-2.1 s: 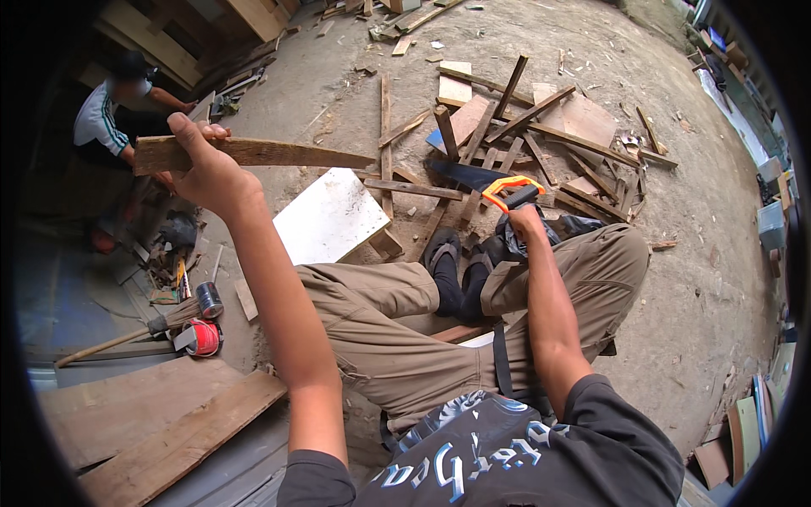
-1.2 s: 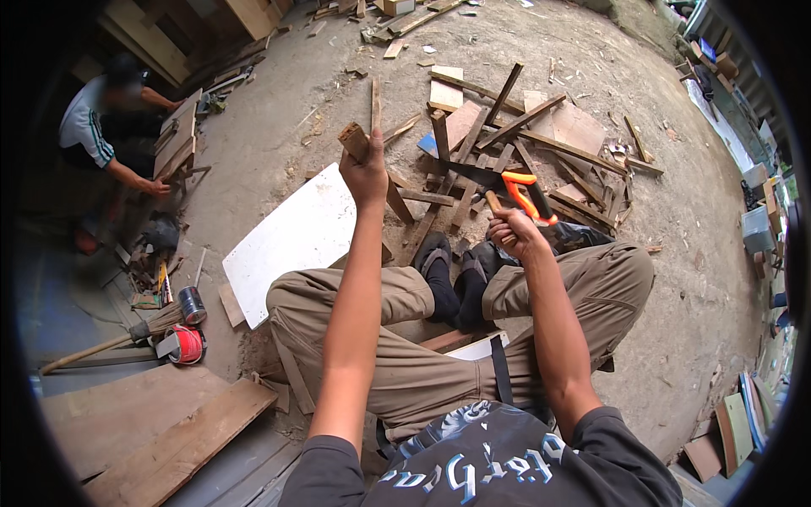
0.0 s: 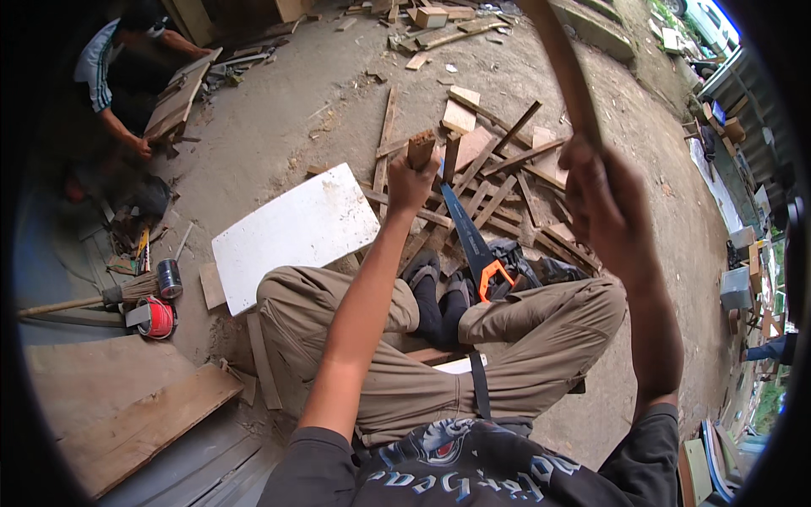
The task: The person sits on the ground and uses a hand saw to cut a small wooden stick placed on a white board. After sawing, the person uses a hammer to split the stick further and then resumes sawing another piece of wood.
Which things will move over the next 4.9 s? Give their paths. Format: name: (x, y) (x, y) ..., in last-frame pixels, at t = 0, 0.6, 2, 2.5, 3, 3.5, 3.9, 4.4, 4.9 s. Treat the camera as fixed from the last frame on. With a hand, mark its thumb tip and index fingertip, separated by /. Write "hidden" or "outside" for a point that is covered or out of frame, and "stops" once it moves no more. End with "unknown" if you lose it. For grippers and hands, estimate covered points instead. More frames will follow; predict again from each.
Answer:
claw hammer with wooden handle: (570, 82) (600, 105) (490, 154) (492, 147) (506, 137) (511, 114) (486, 160) (510, 116) (494, 108)
left hand: (437, 153)/(429, 165) (443, 154)/(435, 169) (445, 167)/(438, 163) (442, 169)/(433, 168) (444, 166)/(436, 175) (438, 168)/(430, 176) stops
right hand: (571, 149)/(559, 179) (568, 169)/(551, 190) (538, 190)/(540, 213) (538, 179)/(547, 215) (551, 169)/(556, 213) (555, 158)/(551, 199) (530, 202)/(537, 225) (547, 172)/(544, 213) (544, 163)/(543, 213)

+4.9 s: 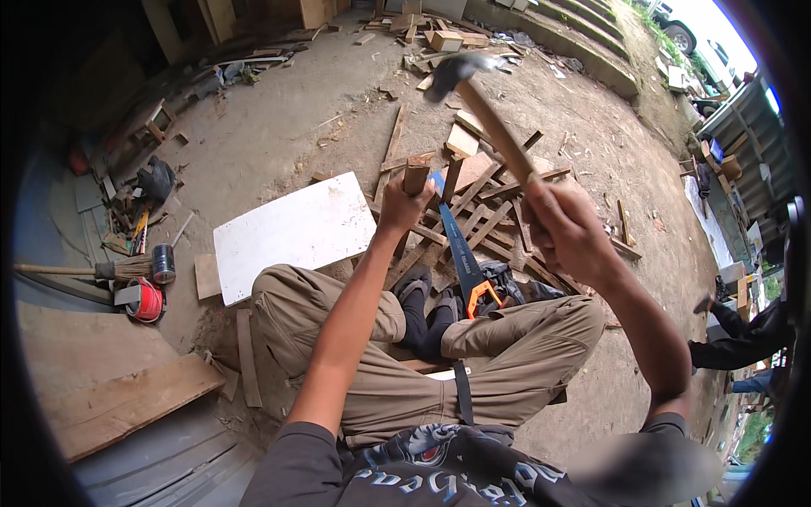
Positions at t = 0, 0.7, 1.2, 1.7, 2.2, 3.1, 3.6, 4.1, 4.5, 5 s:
wooden stick: (414, 180) (418, 184) (410, 183) (415, 183) (414, 179) (417, 178) (424, 183) (431, 185) (421, 181) (423, 183)
claw hammer with wooden handle: (495, 129) (469, 177) (480, 198) (486, 167) (507, 141) (510, 109) (520, 98) (614, 69) (561, 84) (604, 69)
left hand: (433, 184)/(424, 188) (439, 187)/(430, 191) (436, 184)/(425, 188) (436, 186)/(427, 192) (433, 183)/(424, 190) (433, 182)/(424, 190) (440, 190)/(432, 193) stops
right hand: (535, 179)/(533, 225) (511, 206)/(514, 237) (518, 235)/(508, 254) (518, 220)/(520, 240) (532, 208)/(527, 222) (537, 170)/(534, 203) (553, 155)/(535, 195) (615, 128)/(567, 155) (588, 151)/(545, 185) (613, 144)/(559, 181)

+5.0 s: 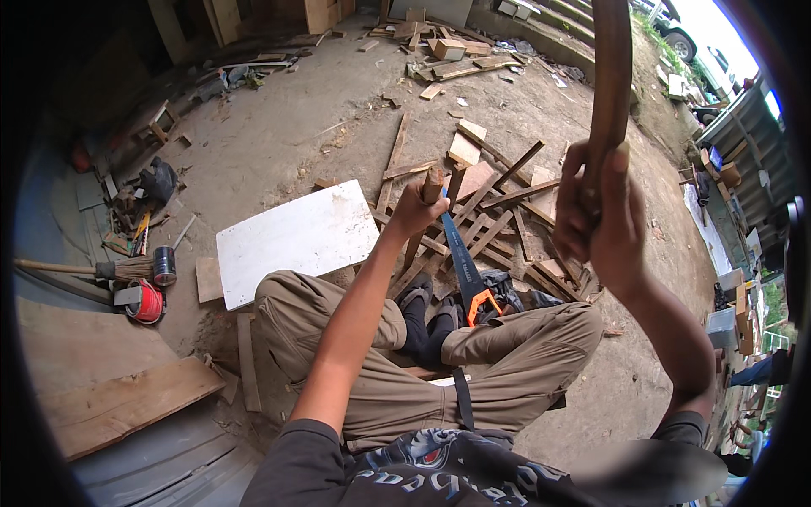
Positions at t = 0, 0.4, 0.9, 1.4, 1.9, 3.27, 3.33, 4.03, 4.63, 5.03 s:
wooden stick: (430, 193) (438, 193) (429, 191) (429, 192) (430, 192) (414, 202) (414, 201) (401, 202) (410, 198) (417, 203)
claw hammer with wooden handle: (611, 89) (582, 100) (580, 111) (560, 145) (530, 174) (473, 206) (473, 206) (536, 121) (474, 186) (473, 173)
left hand: (450, 203)/(437, 207) (451, 205)/(440, 207) (445, 201)/(434, 205) (447, 200)/(433, 205) (445, 197)/(433, 203) (435, 206)/(424, 208) (435, 205)/(423, 207) (422, 204)/(413, 207) (430, 203)/(422, 206) (438, 209)/(428, 212)
right hand: (617, 161)/(564, 195) (593, 174)/(559, 222) (578, 190)/(553, 235) (556, 223)/(532, 259) (537, 236)/(520, 277) (519, 239)/(507, 278) (501, 247)/(502, 286) (554, 200)/(533, 244) (503, 226)/(509, 267) (503, 220)/(509, 247)

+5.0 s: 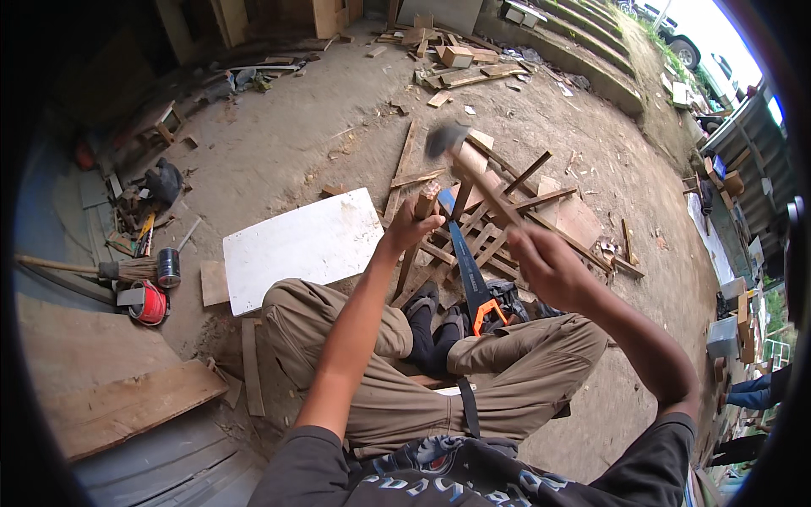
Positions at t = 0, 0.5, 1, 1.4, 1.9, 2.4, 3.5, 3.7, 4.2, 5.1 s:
wooden stick: (422, 212) (428, 215) (417, 218) (411, 212) (408, 213) (402, 213) (399, 213) (393, 212) (399, 142) (327, 308)
claw hammer with wooden handle: (482, 184) (494, 199) (508, 220) (510, 182) (503, 178) (520, 165) (464, 228) (512, 217) (522, 197) (430, 275)
left hand: (443, 217)/(432, 220) (450, 223)/(445, 222) (444, 215)/(426, 203) (430, 211)/(422, 202) (428, 209)/(420, 215) (418, 212)/(411, 213) (422, 212)/(413, 210) (415, 204)/(402, 204) (413, 116)/(412, 140) (368, 256)/(360, 289)
right hand: (511, 231)/(516, 257) (524, 233)/(526, 265) (529, 264)/(518, 284) (533, 248)/(536, 258) (515, 250)/(513, 253) (516, 238)/(506, 254) (479, 271)/(478, 294) (506, 259)/(496, 280) (505, 246)/(492, 263) (432, 308)/(437, 317)

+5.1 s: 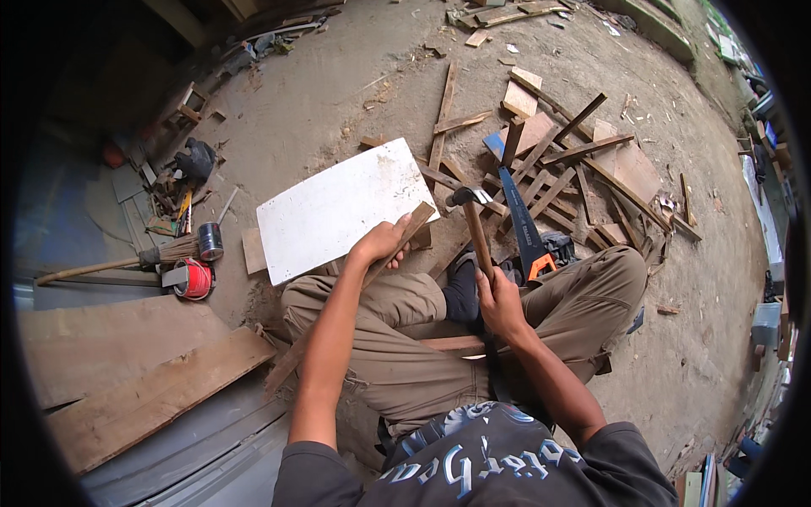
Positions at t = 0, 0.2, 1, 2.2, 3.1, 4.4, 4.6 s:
wooden stick: (367, 273) (365, 281) (361, 294) (355, 304) (356, 220) (451, 142) (472, 162)
claw hammer with wooden handle: (476, 234) (468, 231) (452, 222) (460, 222) (494, 207) (611, 199) (592, 208)
left hand: (409, 214)/(402, 250) (409, 221)/(400, 256) (413, 220)/(403, 259) (421, 245)/(398, 244) (389, 203)/(373, 226) (431, 132)/(468, 111) (496, 166)/(485, 140)
right hand: (478, 272)/(484, 281) (475, 266)/(481, 275) (464, 252)/(475, 259) (471, 254)/(481, 260) (489, 236)/(487, 257) (583, 259)/(558, 235) (596, 265)/(554, 233)

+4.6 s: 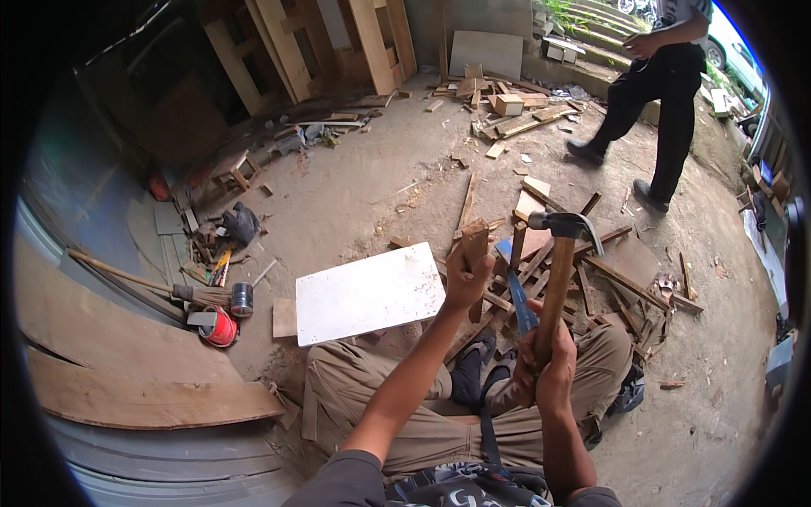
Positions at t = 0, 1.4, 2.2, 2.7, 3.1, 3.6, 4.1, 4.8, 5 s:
wooden stick: (474, 257) (469, 290) (469, 286) (469, 280) (461, 273) (457, 278) (472, 294) (512, 306) (516, 312)
claw hammer with wooden handle: (558, 281) (514, 283) (540, 275) (582, 288) (565, 266) (545, 274) (552, 318) hidden hidden
left hand: (490, 259)/(485, 240) (481, 279)/(473, 283) (477, 274)/(476, 281) (476, 269)/(474, 274) (472, 265)/(468, 269) (475, 278)/(468, 270) (461, 274)/(470, 260) (517, 302)/(518, 303) (524, 314)/(524, 313)
right hand: (561, 323)/(531, 305) (522, 336)/(497, 330) (529, 330)/(510, 337) (539, 351)/(520, 349) (558, 333)/(524, 349) (543, 299)/(533, 317) (541, 320)/(538, 324) (566, 300)/(560, 296) (537, 319)/(544, 302)

